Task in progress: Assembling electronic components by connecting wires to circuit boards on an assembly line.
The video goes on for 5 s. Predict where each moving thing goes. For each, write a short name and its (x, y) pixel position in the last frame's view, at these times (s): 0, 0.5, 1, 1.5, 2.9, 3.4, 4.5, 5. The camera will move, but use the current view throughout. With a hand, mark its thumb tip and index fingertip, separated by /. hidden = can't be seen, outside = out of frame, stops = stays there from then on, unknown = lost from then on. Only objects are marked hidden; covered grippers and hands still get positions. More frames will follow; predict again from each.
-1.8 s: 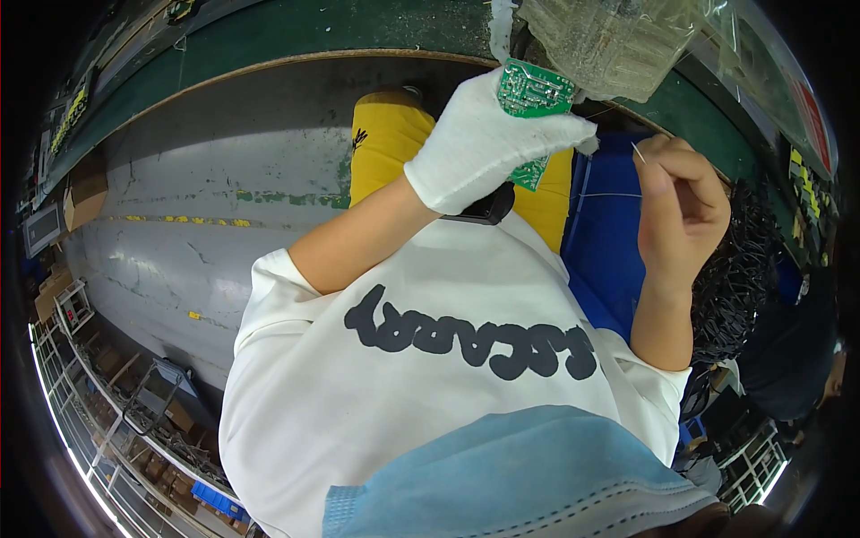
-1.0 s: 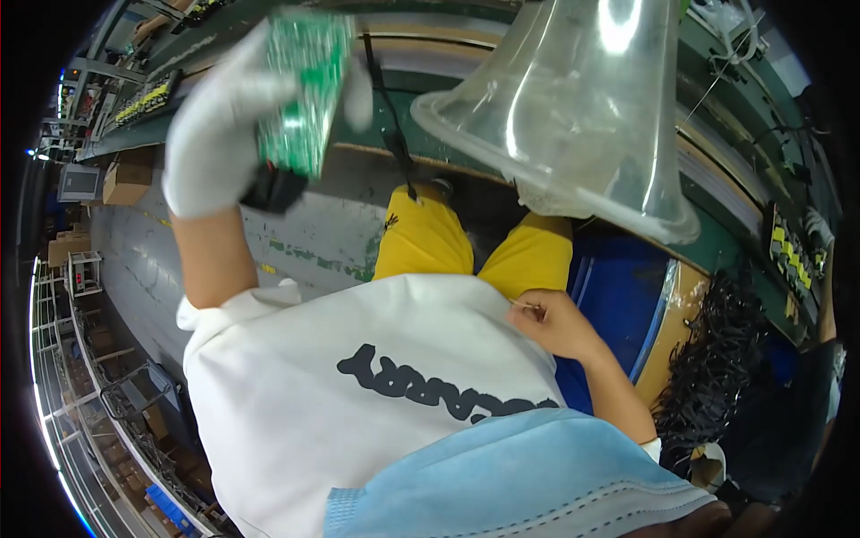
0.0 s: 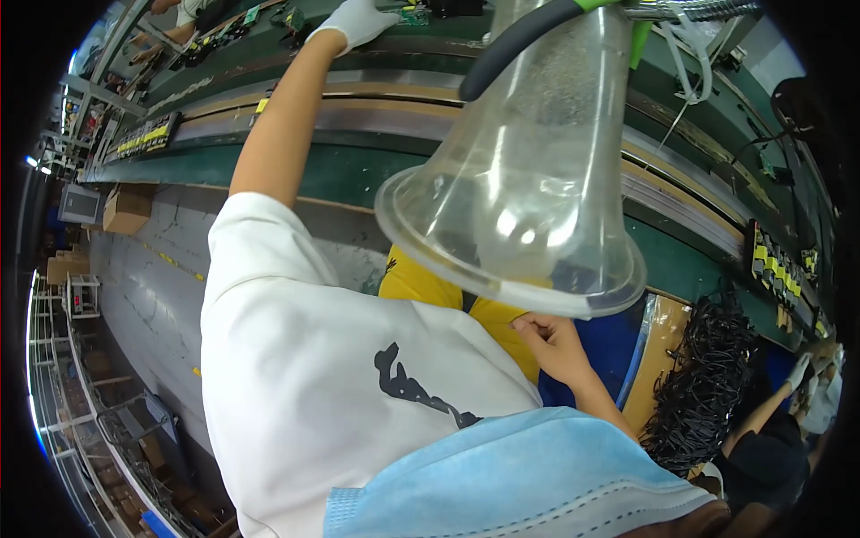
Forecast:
green circuit board with black plug: (263, 106) (279, 97) (358, 218) (426, 281) (497, 368) (490, 301) (502, 305) (498, 303)
bundled black cable: hidden hidden hidden hidden (507, 312) (543, 310) (523, 333) (511, 372)
thin solder wire: (510, 340) (513, 335) (624, 311) (702, 289) (579, 315) (567, 326) (571, 342) (569, 323)
left hand: (395, 16)/outside (298, 107)/(263, 108) (364, 235)/(351, 206) (416, 297)/(416, 242) (482, 401)/(516, 349) (496, 334)/(503, 278) stops
right hand: (520, 324)/(515, 329) (512, 333)/(506, 337) (561, 331)/(564, 322) (685, 301)/(696, 306) (529, 357)/(530, 349) (540, 322)/(547, 315) (521, 342)/(529, 337) (528, 324)/(523, 337)

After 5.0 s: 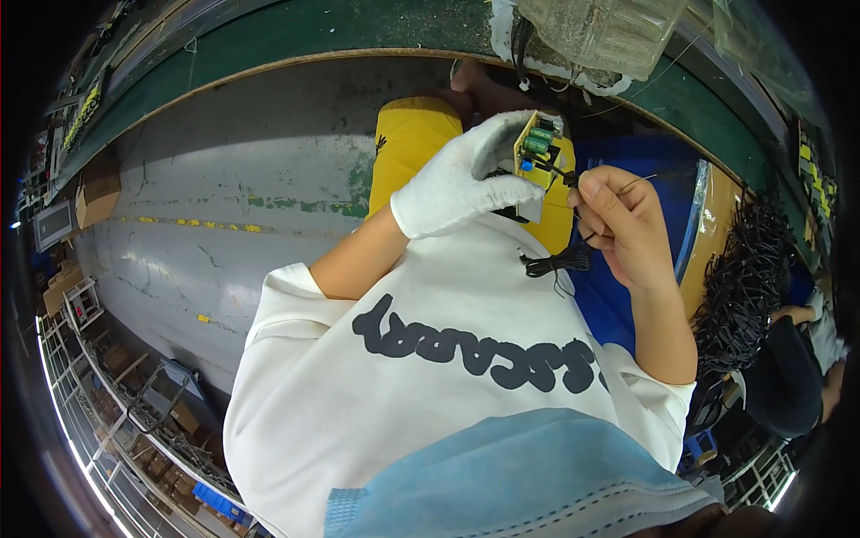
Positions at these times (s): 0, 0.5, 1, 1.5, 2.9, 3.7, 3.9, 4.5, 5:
green circuit board with black plug: (537, 152) (531, 150) (525, 155) (515, 168) (541, 117) (543, 117) (543, 117) (548, 112) (548, 110)
bundled black cable: (564, 249) (564, 250) (571, 216) (561, 206) (585, 123) (583, 119) hidden hidden hidden
thin solder wire: (638, 182) (643, 179) (641, 188) (643, 172) (592, 109) (590, 100) (622, 109) (604, 111) (598, 103)
left hand: (536, 195)/(537, 120) (532, 193)/(529, 118) (528, 193)/(528, 128) (534, 164)/(568, 143) (594, 145)/(568, 113) (595, 142)/(574, 105) (593, 148)/(573, 110) (598, 140)/(581, 115) (600, 138)/(583, 111)
right hand: (583, 181)/(574, 200) (581, 175)/(576, 204) (579, 179)/(572, 186) (590, 175)/(584, 173) (599, 131)/(602, 125) (594, 120)/(597, 114) (614, 128)/(616, 122) (622, 135)/(627, 120) (618, 124)/(620, 107)

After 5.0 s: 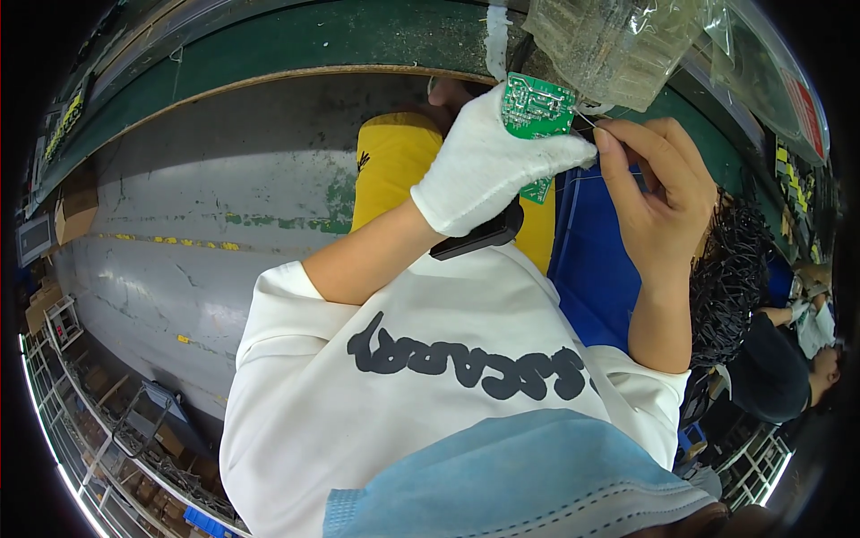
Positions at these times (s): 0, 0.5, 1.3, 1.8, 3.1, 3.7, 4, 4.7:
thin solder wire: (587, 121) (632, 158) hidden hidden (738, 218) (711, 219) (697, 213) (615, 146)
black tray of circuit boards: (793, 178) (793, 178) (793, 178) (793, 178) (792, 182) (778, 173) (771, 152) outside
right hand: (605, 142)/(608, 125) (629, 172)/(630, 162) (526, 208)/(511, 244) (542, 208)/(530, 222) (804, 207)/(801, 210) (796, 205)/(794, 210) (792, 186)/(789, 188) (661, 9)/(632, 2)

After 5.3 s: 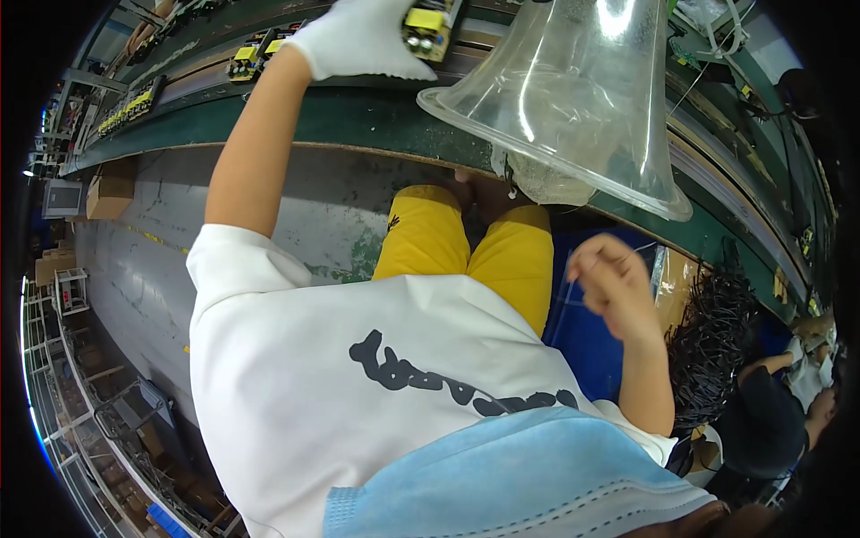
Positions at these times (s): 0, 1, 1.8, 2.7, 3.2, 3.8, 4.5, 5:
green circuit board with black plug: (430, 24) (494, 249) (475, 245) (470, 250) (484, 249) (507, 256) (524, 252) (528, 254)
bundled black cable: hidden hidden hidden (745, 246) (785, 278) (577, 270) (547, 279) (548, 279)
thin solder wire: (570, 289) hidden (702, 328) (705, 296) (738, 328) (688, 312) (593, 285) (598, 288)
left hand: (425, 79)/outside (486, 272)/(480, 221) (462, 247)/(481, 219) (459, 251)/(474, 224) (476, 254)/(489, 225) (505, 268)/(512, 229) (524, 280)/(528, 223) (527, 283)/(530, 223)
right hand: (589, 252)/(582, 255) (552, 303)/(567, 255) (750, 291)/(748, 296) (739, 243)/(745, 249) (805, 307)/(804, 295) (592, 251)/(571, 234) (552, 283)/(557, 274) (549, 285)/(556, 277)

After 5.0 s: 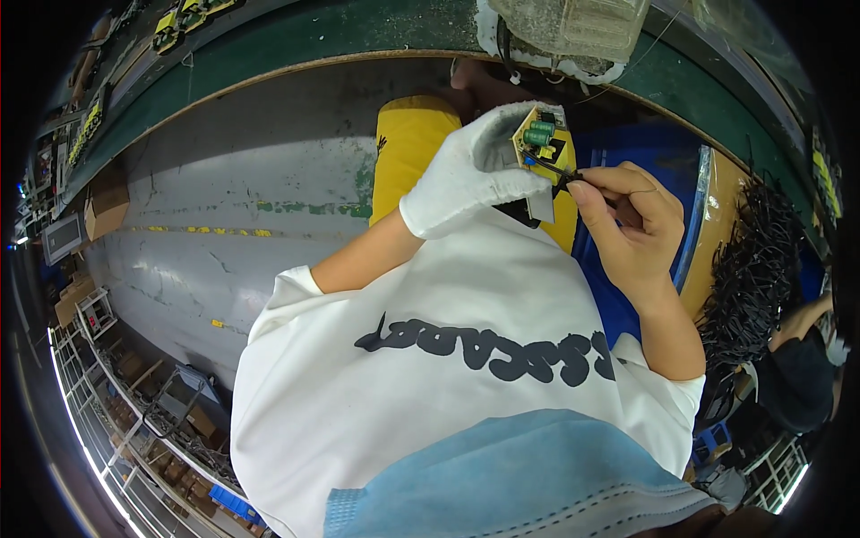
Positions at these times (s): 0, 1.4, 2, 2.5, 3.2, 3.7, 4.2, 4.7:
green circuit board with black plug: (542, 148) (508, 162) (513, 107) (523, 103) (520, 102) (524, 96) stops
bundled black cable: (572, 180) (553, 162) hidden hidden hidden hidden hidden hidden
thin solder wire: (642, 191) (636, 147) (577, 115) (576, 91) (595, 99) (582, 88) (575, 80) (641, 125)
left hand: (545, 187)/(539, 110) (523, 159)/(565, 135) (566, 121)/(560, 96) (578, 125)/(553, 91) (573, 128)/(559, 96) (580, 119)/(566, 99) (579, 117)/(564, 88) (578, 125)/(562, 95)
right hand: (575, 189)/(584, 177) (572, 152)/(567, 154) (610, 132)/(600, 130) (591, 109)/(600, 112) (615, 123)/(614, 110) (603, 113)/(603, 95) (593, 102)/(589, 82) (638, 133)/(639, 125)

